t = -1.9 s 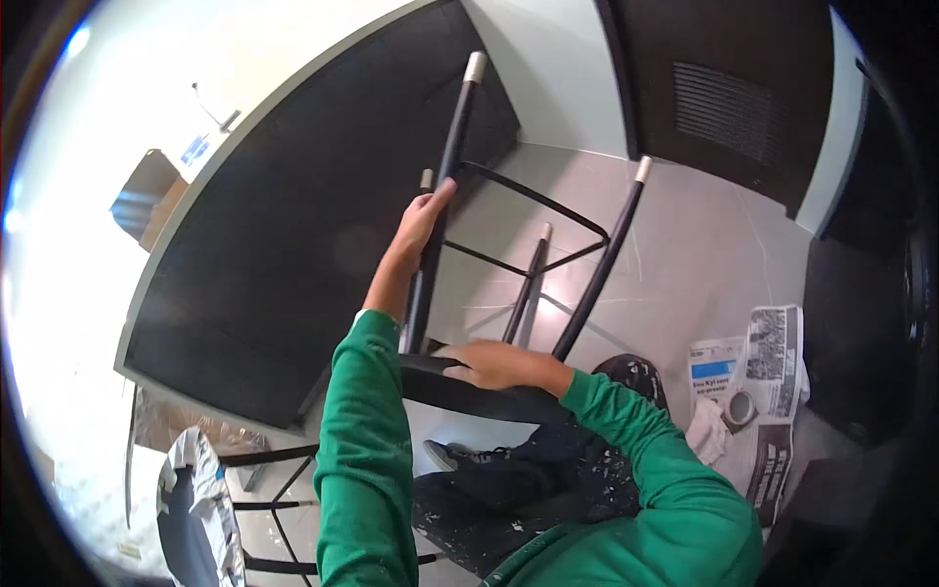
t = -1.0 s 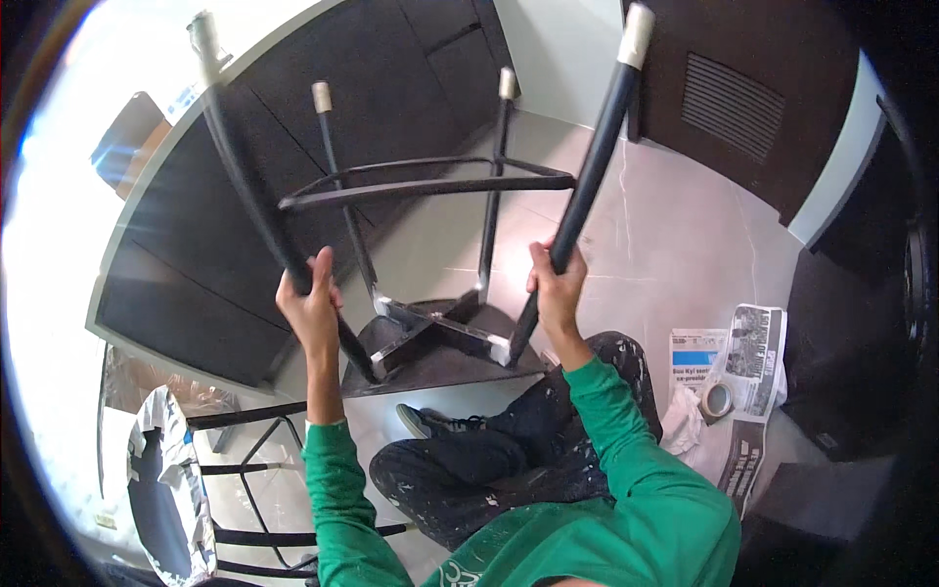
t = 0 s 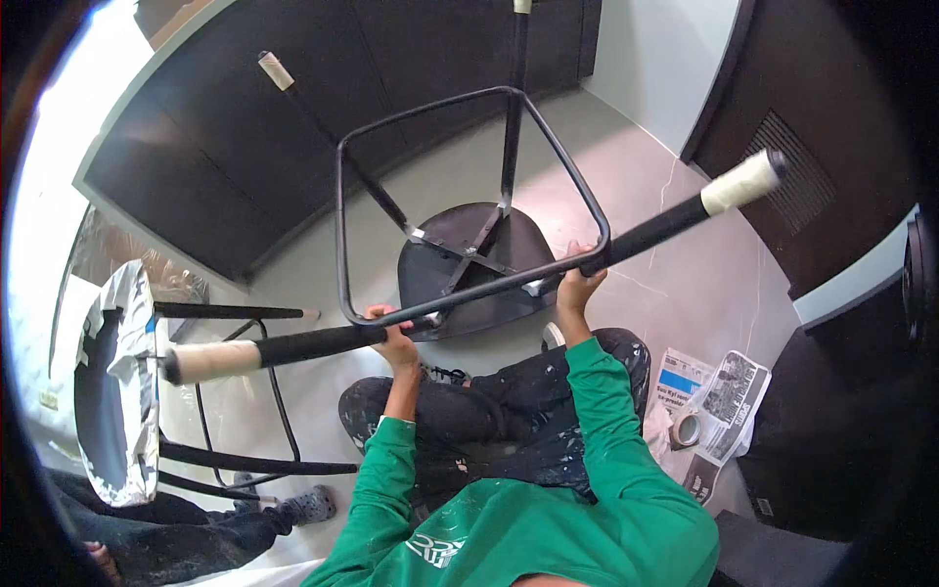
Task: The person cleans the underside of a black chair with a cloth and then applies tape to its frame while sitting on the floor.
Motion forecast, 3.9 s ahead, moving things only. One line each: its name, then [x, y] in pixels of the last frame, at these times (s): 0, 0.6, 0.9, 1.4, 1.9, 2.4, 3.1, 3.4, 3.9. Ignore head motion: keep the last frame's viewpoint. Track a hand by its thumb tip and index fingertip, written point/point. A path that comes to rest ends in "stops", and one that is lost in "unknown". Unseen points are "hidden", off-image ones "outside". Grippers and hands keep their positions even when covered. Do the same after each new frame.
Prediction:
black chair with taped leg tips: [471, 255] [472, 257] [472, 256] [488, 255] [484, 257] [465, 257] [432, 269] [426, 268] [435, 259]
white cloth: [659, 431] [659, 431] [659, 431] [659, 431] [664, 427] [592, 348] [490, 292] [477, 303] [503, 260]
left hand: [386, 310]/[388, 312] [443, 332]/[442, 331] [429, 332]/[430, 326] [436, 340]/[429, 333] [450, 361]/[429, 337] [469, 340]/[457, 339] [488, 339]/[469, 335] stops
right hand: [572, 243]/[571, 257] [585, 247]/[588, 256] [552, 249]/[558, 251] [665, 422]/[672, 419] [661, 426]/[672, 426] [611, 350]/[603, 338] [490, 307]/[493, 298] [494, 306]/[497, 299] [507, 282]/[496, 266]

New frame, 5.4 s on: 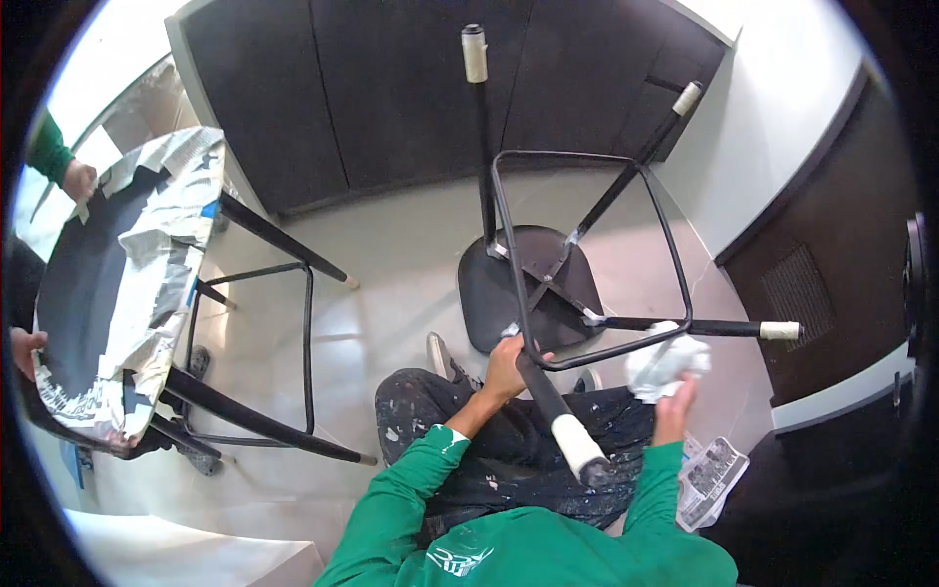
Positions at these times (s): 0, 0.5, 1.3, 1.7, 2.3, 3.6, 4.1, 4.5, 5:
black chair with taped leg tips: [546, 282] [516, 267] [703, 360] [717, 416] [710, 413] [728, 417] stops
white cloth: [666, 364] [711, 336] [786, 514] [761, 576] [767, 565] outside [721, 517] [599, 472] [597, 467]
left hand: [546, 356]/[533, 349] [483, 314]/[483, 324] [654, 345]/[650, 348] [676, 382]/[671, 381] [674, 382]/[671, 382] [660, 367]/[664, 390] [538, 316]/[534, 318] [547, 383]/[539, 365] [541, 387]/[533, 365]
right hand: [684, 366]/[681, 352] [732, 318]/[717, 298] [806, 509]/[811, 481] [780, 570]/[792, 549] [791, 556]/[794, 538] unknown

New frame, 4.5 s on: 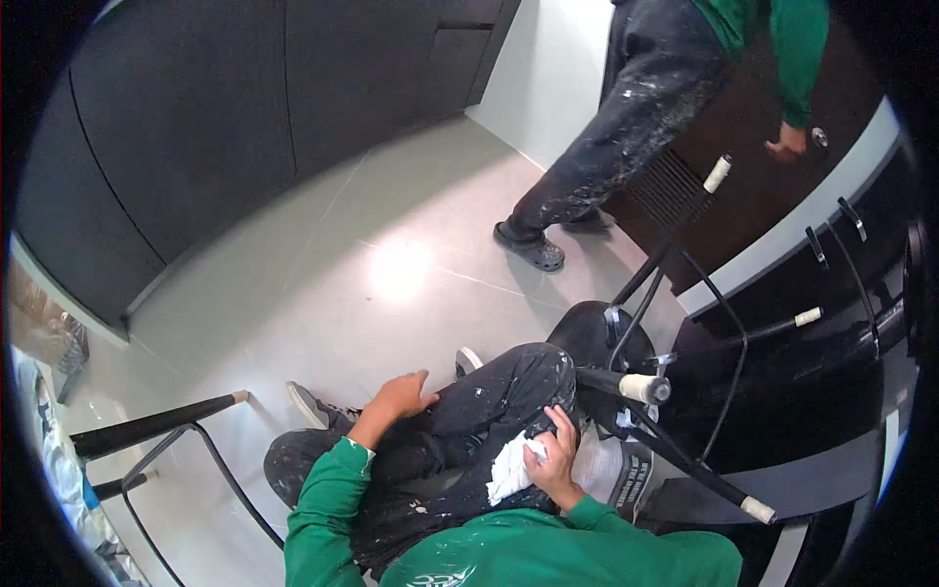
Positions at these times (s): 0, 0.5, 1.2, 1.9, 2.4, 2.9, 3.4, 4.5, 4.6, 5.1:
white cloth: [514, 467] [509, 463] [505, 463] [501, 464] [505, 462] [503, 464] [504, 463] [556, 497] [627, 496] [609, 359]
left hand: [435, 393]/[422, 376] [431, 398]/[417, 378] [426, 398]/[407, 384] stops

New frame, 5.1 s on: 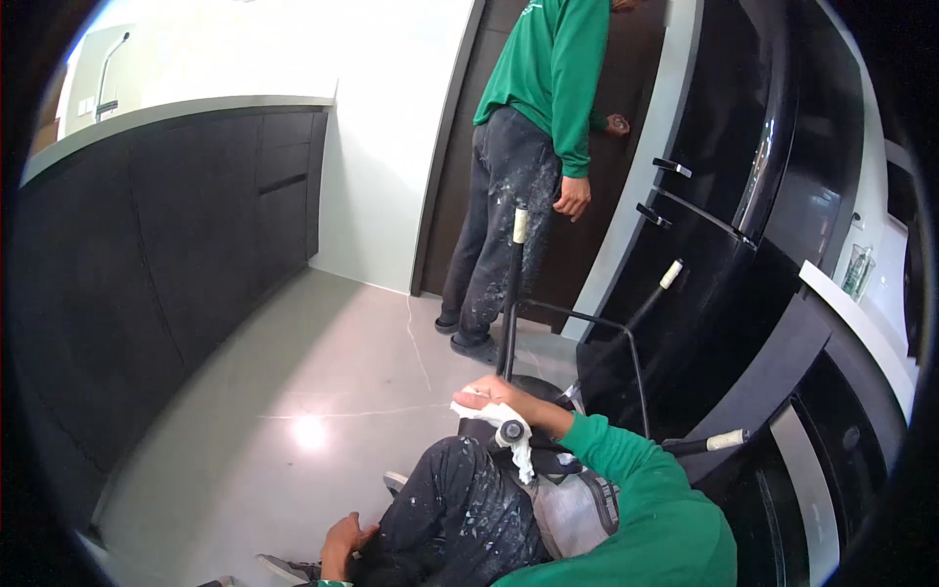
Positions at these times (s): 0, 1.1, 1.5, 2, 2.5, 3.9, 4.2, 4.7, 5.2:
white cloth: [493, 423] [466, 456] [468, 455] [466, 459] [467, 457] [465, 458] [467, 460] [538, 334] [561, 316]
right hand: [456, 400]/[464, 417] [431, 451]/[453, 454] [433, 453]/[451, 454] [433, 452]/[453, 455] [432, 451]/[451, 453] [430, 451]/[451, 455] [430, 446]/[446, 449] [540, 300]/[552, 277] [565, 289]/[579, 265]

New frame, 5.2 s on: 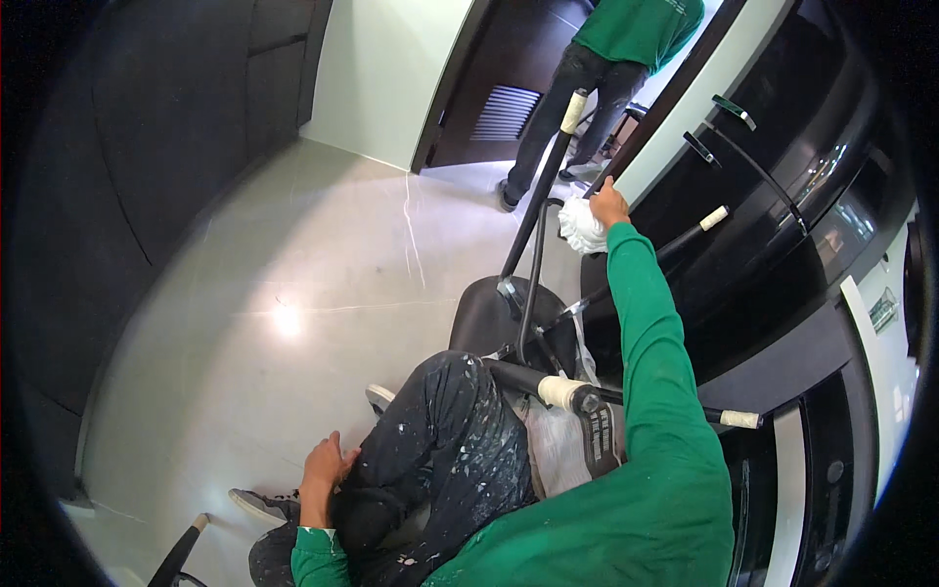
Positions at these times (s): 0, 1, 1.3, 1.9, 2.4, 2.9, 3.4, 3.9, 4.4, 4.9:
white cloth: [581, 225] [576, 227] [579, 229] [579, 227] [578, 227] [577, 226] [569, 219] [593, 449] [543, 488] [558, 478]
left hand: [356, 452]/[334, 440] [357, 452]/[336, 441] [356, 453]/[335, 439] [355, 452]/[335, 435] [355, 452]/[335, 434] [355, 452]/[335, 434] [352, 451]/[331, 434] [342, 448]/[321, 432] [397, 413]/[384, 382] [543, 424]/[525, 345]
right hand: [592, 196]/[611, 175] [585, 198]/[607, 178] [587, 198]/[606, 178] [586, 198]/[607, 176] [587, 198]/[606, 176] [587, 197]/[606, 178] [588, 193]/[597, 175] [583, 419]/[578, 409] [540, 474]/[544, 463] [626, 269]/[629, 244]

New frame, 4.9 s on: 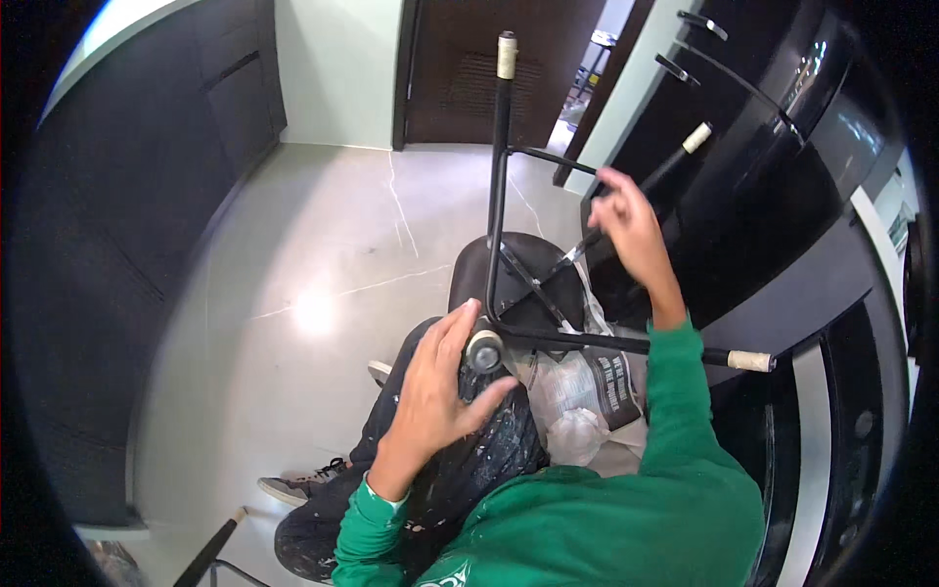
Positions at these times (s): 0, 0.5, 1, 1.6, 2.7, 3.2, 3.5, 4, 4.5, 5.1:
black chair with taped leg tips: [534, 285] [539, 286] [540, 287] [540, 287] [609, 281] [615, 275] [620, 302] [590, 292] [360, 299] [296, 304]
left hand: [508, 386]/[469, 305] [417, 423]/[379, 390] [414, 423]/[382, 392] [414, 424]/[384, 392] [532, 377]/[488, 285] [463, 302]/[452, 339] [456, 305]/[449, 341] [346, 338]/[365, 384] [187, 435]/[213, 458] [232, 446]/[249, 461]
right hand: [598, 208]/[600, 180] [570, 145]/[588, 121] [567, 149]/[586, 125] [566, 151]/[580, 130] [572, 403]/[583, 403] [662, 334]/[657, 329] [671, 326]/[667, 328] [637, 267]/[636, 277] [490, 220]/[492, 234] [445, 226]/[451, 232]

